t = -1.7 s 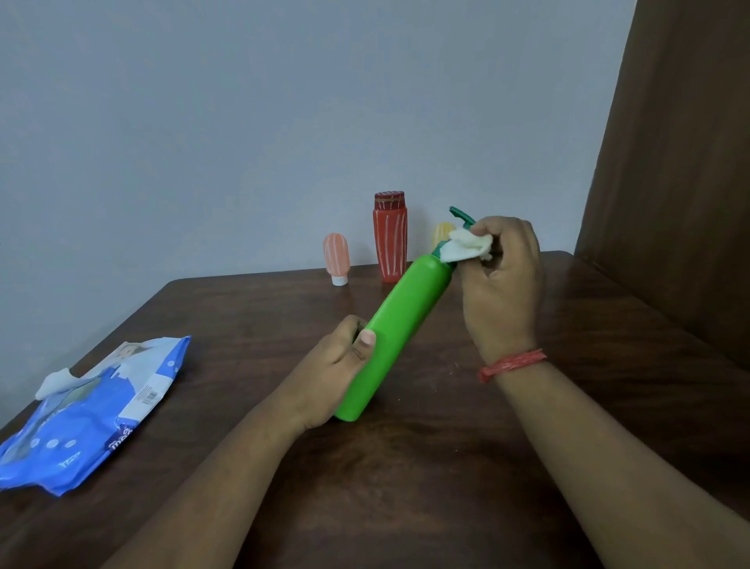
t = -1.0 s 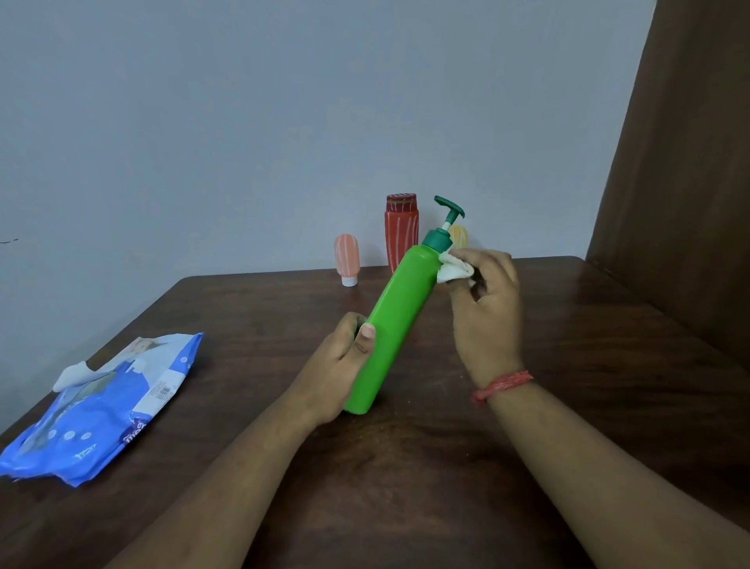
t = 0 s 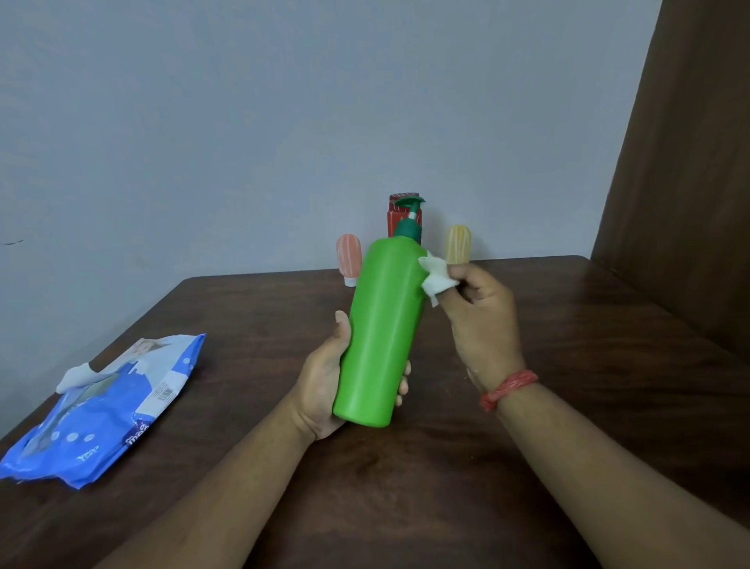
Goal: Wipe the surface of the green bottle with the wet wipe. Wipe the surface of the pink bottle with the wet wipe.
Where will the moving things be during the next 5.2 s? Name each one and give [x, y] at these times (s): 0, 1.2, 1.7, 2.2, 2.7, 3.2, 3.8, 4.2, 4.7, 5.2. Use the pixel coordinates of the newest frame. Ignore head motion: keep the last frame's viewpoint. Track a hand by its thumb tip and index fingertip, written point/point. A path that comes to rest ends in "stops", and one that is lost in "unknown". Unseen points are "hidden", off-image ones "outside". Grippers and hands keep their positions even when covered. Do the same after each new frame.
green pump bottle: [382, 320] [360, 296] [359, 298] [361, 292] [320, 260] [285, 238] stops
white wet wipe: [437, 278] [406, 327] [427, 311] [430, 309] [434, 304] [436, 297] [429, 299] stops
left hand: [342, 309]/[412, 339] [334, 316]/[351, 326] [391, 369]/[338, 349] [393, 352]/[333, 339] [354, 315]/[301, 307] [314, 285]/[268, 279] [310, 276]/[266, 269] [311, 278]/[270, 278] [363, 289]/[336, 275] [360, 283]/[340, 268]
right hand: [427, 281]/[426, 272] [395, 330]/[400, 318] [424, 313]/[424, 301] [428, 310]/[429, 301] [433, 302]/[435, 293] [437, 299]/[439, 288] [431, 302]/[431, 291] stops

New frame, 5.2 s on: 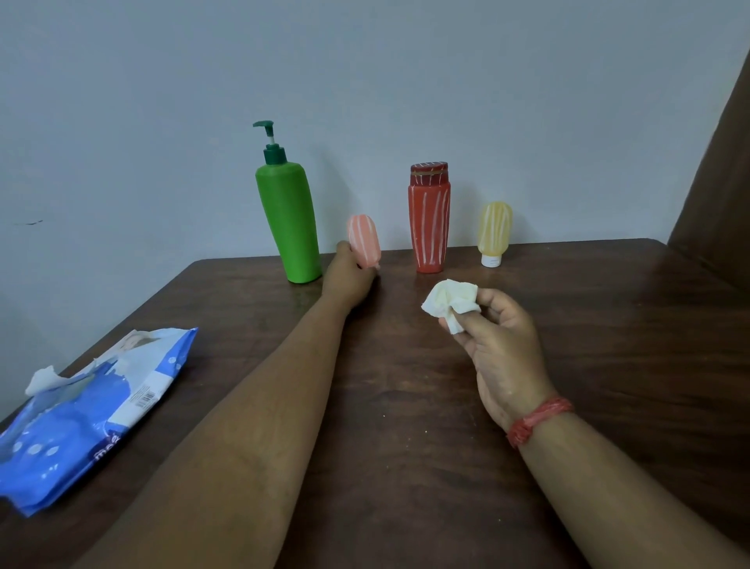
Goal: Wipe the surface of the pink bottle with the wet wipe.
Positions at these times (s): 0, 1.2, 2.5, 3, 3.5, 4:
white wet wipe: [451, 300] [428, 308] [414, 320] [419, 322] [403, 320] [426, 319]
small pink bottle with white cap: [364, 242] [392, 334] [393, 340] [379, 324] [378, 327] [383, 330]
left hand: [377, 271]/[355, 253] [396, 381]/[382, 331] [395, 381]/[388, 337] [380, 366]/[374, 328] [382, 366]/[372, 324] [386, 370]/[378, 329]
right hand: [452, 303]/[451, 289] [424, 313]/[427, 293] [429, 320]/[419, 307] [424, 323]/[411, 293] [422, 326]/[404, 299] [436, 329]/[411, 294]

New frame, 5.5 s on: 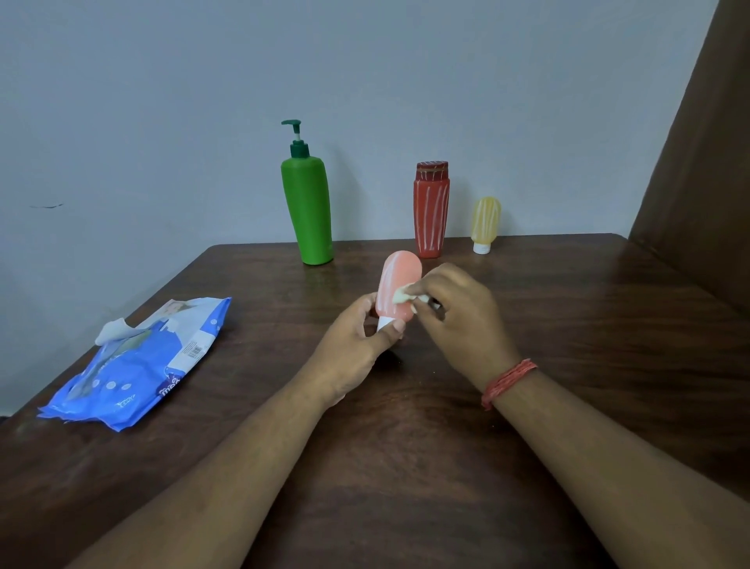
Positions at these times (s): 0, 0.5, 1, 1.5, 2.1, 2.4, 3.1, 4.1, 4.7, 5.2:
white wet wipe: [408, 297] [396, 314] [420, 287] [397, 320] [420, 292] [431, 283] [399, 301] [435, 271] [396, 291] [436, 267]
small pink bottle with white cap: [397, 287] [395, 288] [408, 300] [407, 293] [414, 311] [419, 308] [411, 307] [414, 294] [404, 270] [416, 290]
left hand: [405, 319]/[401, 301] [404, 320]/[398, 302] [412, 331]/[405, 300] [410, 327]/[384, 315] [407, 331]/[391, 315] [400, 323]/[393, 298] [397, 318]/[388, 303] [395, 312]/[387, 299] [390, 301]/[383, 300] [403, 313]/[391, 303]
right hand: [417, 301]/[408, 291] [405, 318]/[400, 310] [433, 292]/[425, 283] [406, 326]/[393, 316] [431, 300]/[419, 287] [446, 291]/[432, 281] [414, 303]/[410, 300] [449, 284]/[442, 268] [409, 303]/[398, 290] [449, 274]/[443, 263]

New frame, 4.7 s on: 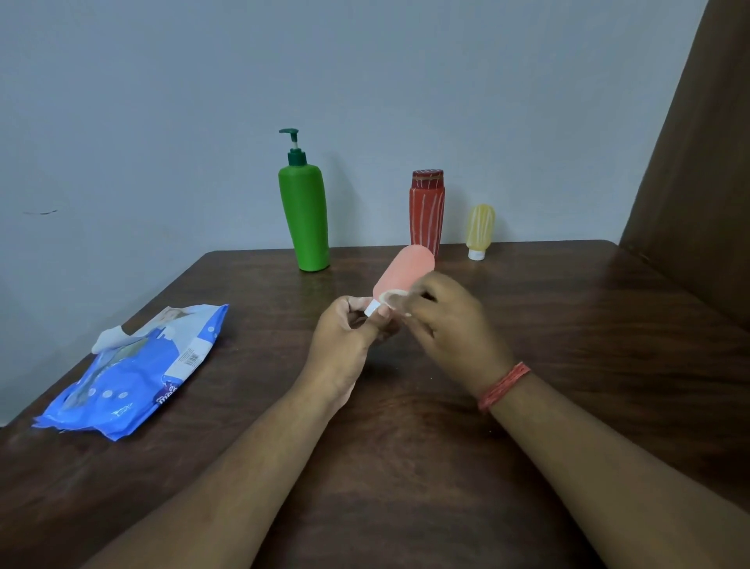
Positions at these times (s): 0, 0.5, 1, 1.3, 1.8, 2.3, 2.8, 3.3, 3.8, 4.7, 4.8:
white wet wipe: [394, 298] [432, 274] [438, 270] [396, 299] [440, 266] [438, 276] [449, 269] [428, 285] [389, 307] [402, 297] [404, 297]
small pink bottle with white cap: [401, 277] [414, 296] [412, 289] [398, 279] [410, 283] [411, 284] [415, 285] [405, 279] [394, 279] [402, 287] [406, 289]
left hand: [388, 308]/[380, 307] [401, 319]/[389, 310] [396, 316]/[386, 311] [390, 312]/[378, 309] [398, 315]/[389, 313] [404, 316]/[392, 316] [407, 319]/[397, 318] [396, 308]/[389, 307] [386, 308]/[407, 306] [412, 318]/[410, 330] [411, 323]/[408, 335]
right hand: [406, 310]/[396, 297] [445, 281]/[439, 270] [448, 271]/[444, 263] [409, 309]/[398, 296] [449, 272]/[441, 261] [440, 278]/[432, 269] [448, 266]/[443, 257] [426, 285]/[421, 276] [394, 316]/[386, 308] [409, 310]/[399, 297] [414, 304]/[404, 296]

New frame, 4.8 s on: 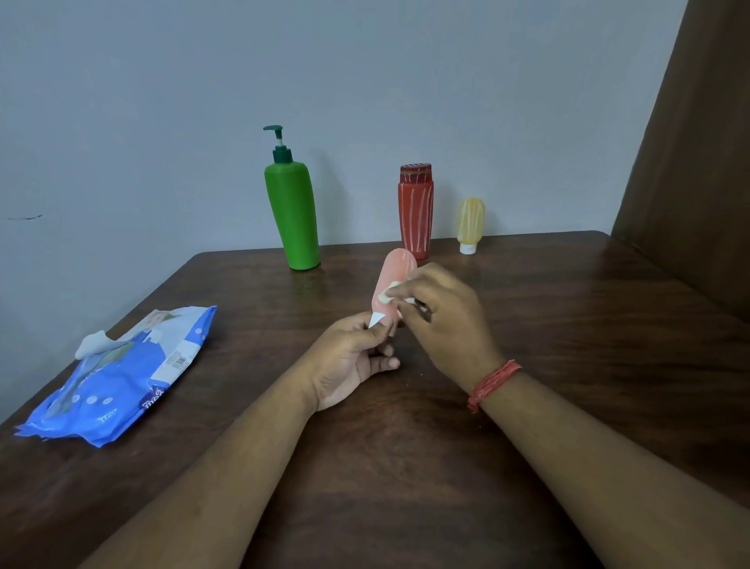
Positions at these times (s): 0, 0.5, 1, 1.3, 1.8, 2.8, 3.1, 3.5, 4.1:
white wet wipe: [391, 293] [387, 309] [400, 294] [422, 273] [426, 268] [384, 310] [389, 301] [400, 282] [430, 264]
small pink bottle with white cap: [393, 285] [385, 284] [385, 286] [397, 294] [406, 302] [384, 283] [398, 287] [396, 288] [405, 294]
left hand: [398, 319]/[396, 332] [386, 319]/[398, 324] [385, 318]/[401, 325] [397, 324]/[408, 332] [399, 335]/[404, 344] [383, 318]/[391, 331] [390, 324]/[398, 330] [386, 321]/[394, 331] [401, 327]/[407, 340]
right hand: [401, 301]/[391, 292] [395, 317]/[388, 307] [404, 299]/[400, 295] [427, 274]/[421, 271] [429, 271]/[426, 269] [399, 314]/[390, 311] [403, 309]/[391, 301] [409, 294]/[400, 288] [441, 266]/[431, 258]

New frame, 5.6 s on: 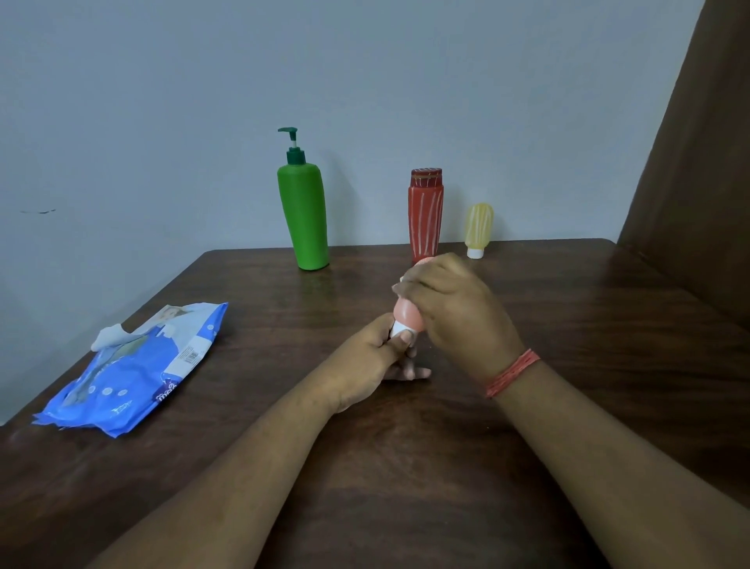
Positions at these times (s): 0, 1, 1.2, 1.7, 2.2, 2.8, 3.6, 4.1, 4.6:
white wet wipe: hidden [406, 316] [405, 318] [388, 316] [394, 308] [421, 288] [403, 312] [406, 316] [423, 310]
small pink bottle with white cap: [409, 307] [385, 278] [379, 275] [387, 275] [383, 277] [402, 286] [380, 269] [377, 271] [371, 281]
left hand: [410, 331]/[414, 344] [385, 311]/[409, 314] [383, 307]/[404, 304] [376, 299]/[384, 308] [377, 307]/[403, 308] [399, 314]/[416, 319] [366, 298]/[396, 306] [384, 297]/[393, 308] [381, 313]/[363, 310]
right hand: [422, 301]/[405, 285] [406, 308]/[405, 306] [402, 313]/[400, 308] [389, 319]/[382, 313] [398, 313]/[391, 308] [425, 288]/[420, 284] [391, 316]/[392, 310] [392, 312]/[396, 311] [420, 295]/[421, 293]

